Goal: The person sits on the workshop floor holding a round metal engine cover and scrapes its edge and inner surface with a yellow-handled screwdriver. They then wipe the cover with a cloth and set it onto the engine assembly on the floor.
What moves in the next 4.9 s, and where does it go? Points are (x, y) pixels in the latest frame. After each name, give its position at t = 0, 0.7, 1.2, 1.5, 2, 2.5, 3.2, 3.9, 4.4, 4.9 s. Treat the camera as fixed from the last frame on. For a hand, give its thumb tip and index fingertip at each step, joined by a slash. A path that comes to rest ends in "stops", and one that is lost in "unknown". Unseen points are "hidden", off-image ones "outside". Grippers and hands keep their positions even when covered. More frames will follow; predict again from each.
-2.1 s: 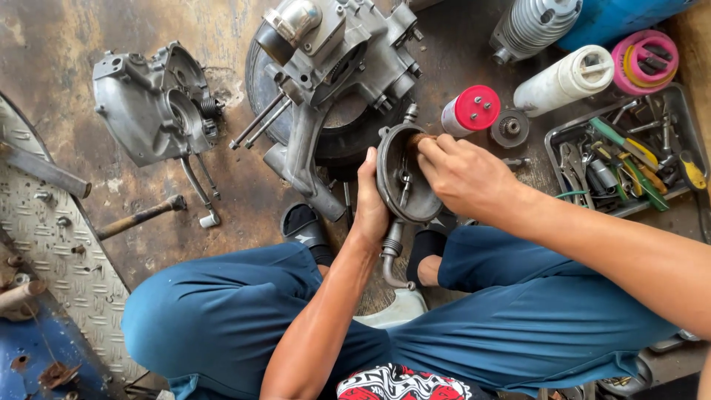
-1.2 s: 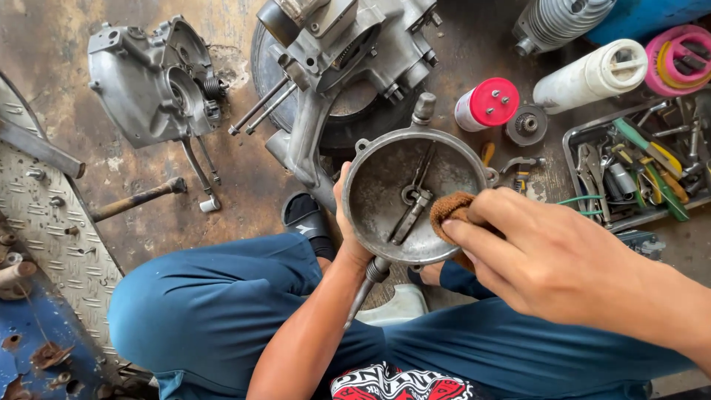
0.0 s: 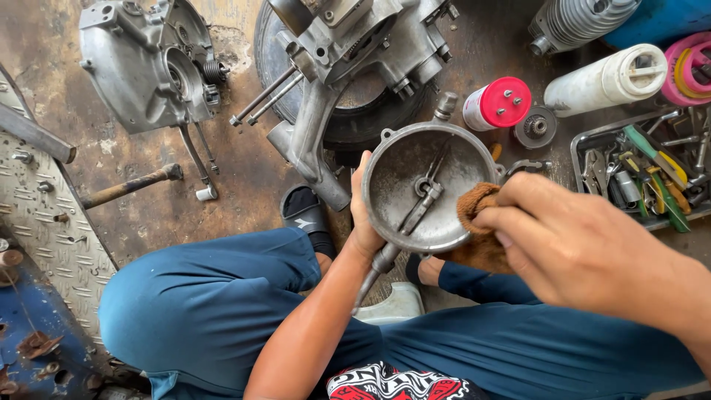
round metal engine cover: (429, 188) (418, 153) (422, 151) (443, 158) (473, 186) (466, 162) (456, 170) (468, 131) (416, 64) (400, 53)
brown cloth: (481, 226) (483, 189) (428, 210) (408, 190) stops
left hand: (360, 161)/(400, 148) (365, 142)/(404, 117) (349, 135)/(402, 118) (366, 131)/(426, 127) (376, 143)/(457, 132) (382, 136)/(440, 117) (382, 132)/(432, 135) (414, 106)/(422, 111) (337, 91)/(312, 49) (344, 116)/(316, 58)
right hand: (508, 238)/(484, 216) (507, 180)/(494, 167) (455, 222)/(457, 183) (465, 228)/(460, 156) (502, 256)/(518, 97) (526, 221)/(521, 82) (488, 248)/(458, 139) (461, 194)/(483, 58) (372, 106)/(461, 21) (356, 94)/(440, 5)

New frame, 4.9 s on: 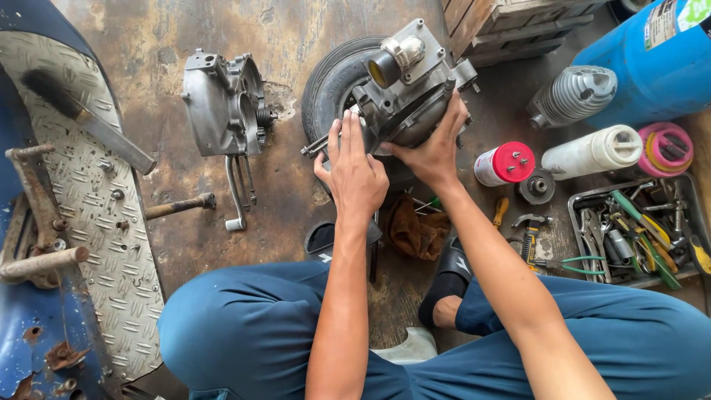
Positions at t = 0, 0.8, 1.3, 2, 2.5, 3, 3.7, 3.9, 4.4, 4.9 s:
left hand: (370, 160)/(354, 113) (375, 162)/(356, 116) (375, 164)/(356, 116) (372, 167)/(355, 116) (370, 169)/(354, 116) (371, 168)/(354, 115) (369, 162)/(354, 114) (374, 163)/(355, 113) (405, 112)/(352, 100) (345, 86)/(343, 108)
right hand: (381, 144)/(454, 84) (371, 141)/(445, 85) (373, 139)/(446, 85) (372, 137)/(449, 84) (375, 136)/(449, 85) (371, 136)/(447, 84) (371, 134)/(443, 86) (372, 130)/(445, 83) (381, 116)/(452, 80) (421, 125)/(451, 81)

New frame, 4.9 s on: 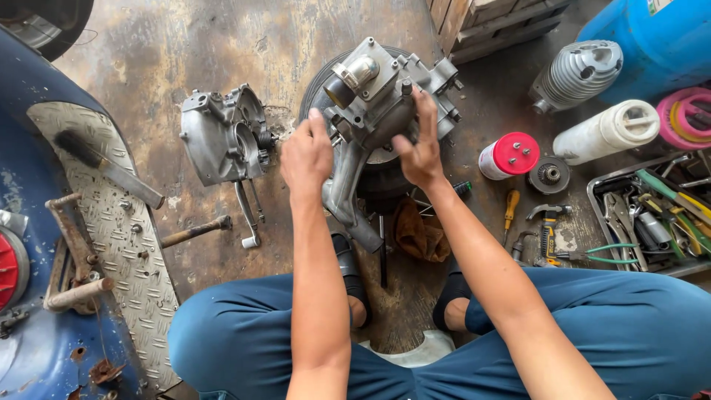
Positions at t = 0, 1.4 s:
left hand: (316, 114)/(325, 131) (344, 120)/(333, 118)
right hand: (397, 136)/(420, 89) (458, 139)/(452, 145)

